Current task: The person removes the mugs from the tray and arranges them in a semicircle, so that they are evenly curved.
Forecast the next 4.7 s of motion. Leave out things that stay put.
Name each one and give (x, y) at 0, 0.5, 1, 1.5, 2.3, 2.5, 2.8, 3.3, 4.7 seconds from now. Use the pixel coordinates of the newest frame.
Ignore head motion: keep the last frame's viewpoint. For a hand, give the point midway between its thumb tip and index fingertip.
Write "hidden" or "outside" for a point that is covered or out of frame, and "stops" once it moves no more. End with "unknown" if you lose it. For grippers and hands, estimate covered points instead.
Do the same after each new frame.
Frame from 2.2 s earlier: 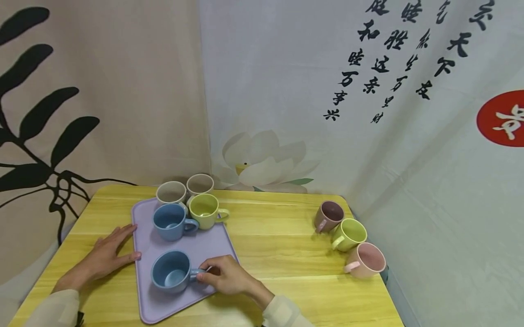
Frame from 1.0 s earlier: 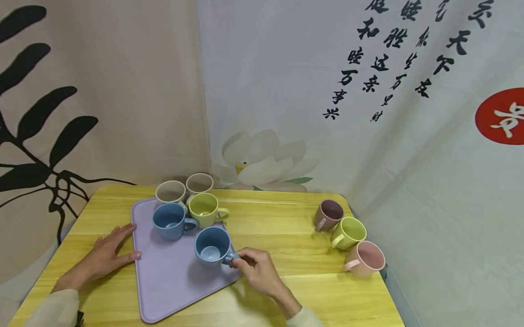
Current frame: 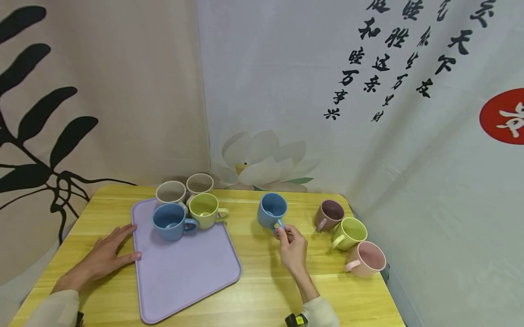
blue mug: (272, 211) (292, 207) (301, 206) (306, 206) stops
right hand: (273, 228) (289, 221) (297, 220) (301, 219) (303, 218) (303, 217) (303, 218) (301, 221) (230, 220)

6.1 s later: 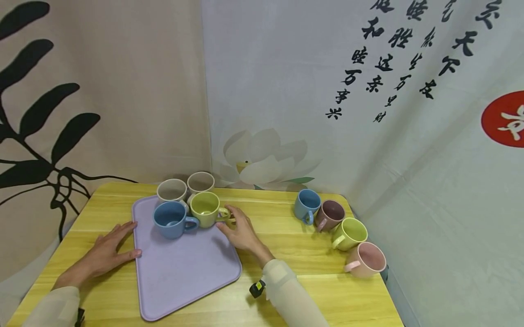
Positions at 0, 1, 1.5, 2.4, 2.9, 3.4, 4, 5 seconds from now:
yellow-green mug: (206, 209) (208, 209) (217, 204) (254, 200) (272, 199) (281, 199) (285, 201) (285, 200)
right hand: (217, 213) (217, 221) (226, 219) (255, 217) (269, 216) (277, 214) stops

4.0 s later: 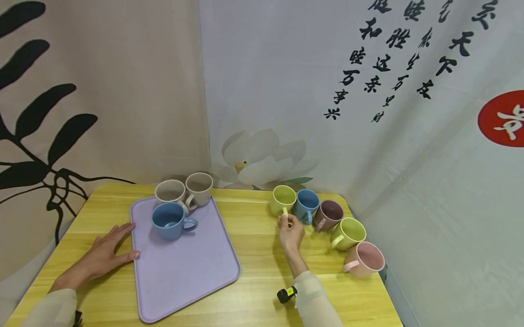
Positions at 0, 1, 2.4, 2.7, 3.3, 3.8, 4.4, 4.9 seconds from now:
left hand: (133, 237) (132, 236) (130, 247) (131, 240) (132, 240) unknown
right hand: (277, 216) (278, 215) (262, 220) (234, 221) (198, 228) (187, 225) (183, 230) (182, 231)

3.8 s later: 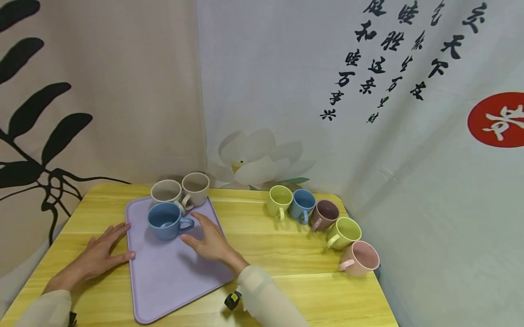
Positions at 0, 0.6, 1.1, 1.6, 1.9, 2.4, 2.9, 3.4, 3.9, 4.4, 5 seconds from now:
blue mug: (165, 221) (165, 221) (166, 216) (168, 218) (172, 222) (180, 224) (190, 219) (213, 216) (236, 210) (251, 208) (256, 210)
right hand: (182, 223) (179, 227) (178, 228) (178, 233) (181, 238) (190, 240) (202, 236) (223, 232) (242, 225) (254, 223) (260, 223)

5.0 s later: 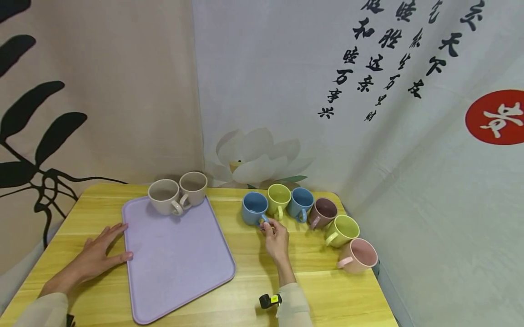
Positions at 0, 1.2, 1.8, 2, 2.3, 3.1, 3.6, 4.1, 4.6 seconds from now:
right hand: (259, 222) (264, 221) (265, 221) (265, 221) (267, 218) (225, 208) (194, 206) (179, 208) (173, 206)

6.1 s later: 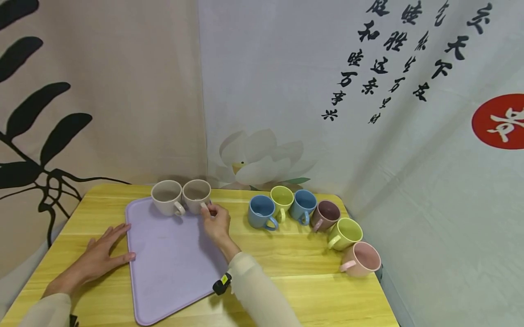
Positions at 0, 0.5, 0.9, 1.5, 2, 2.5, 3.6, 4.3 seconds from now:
beige mug: (196, 196) (198, 201) (206, 204) (227, 214) (240, 223) (243, 227) (249, 231) (251, 231)
right hand: (198, 208) (202, 213) (212, 219) (234, 230) (248, 238) (252, 240) (261, 237) (263, 234)

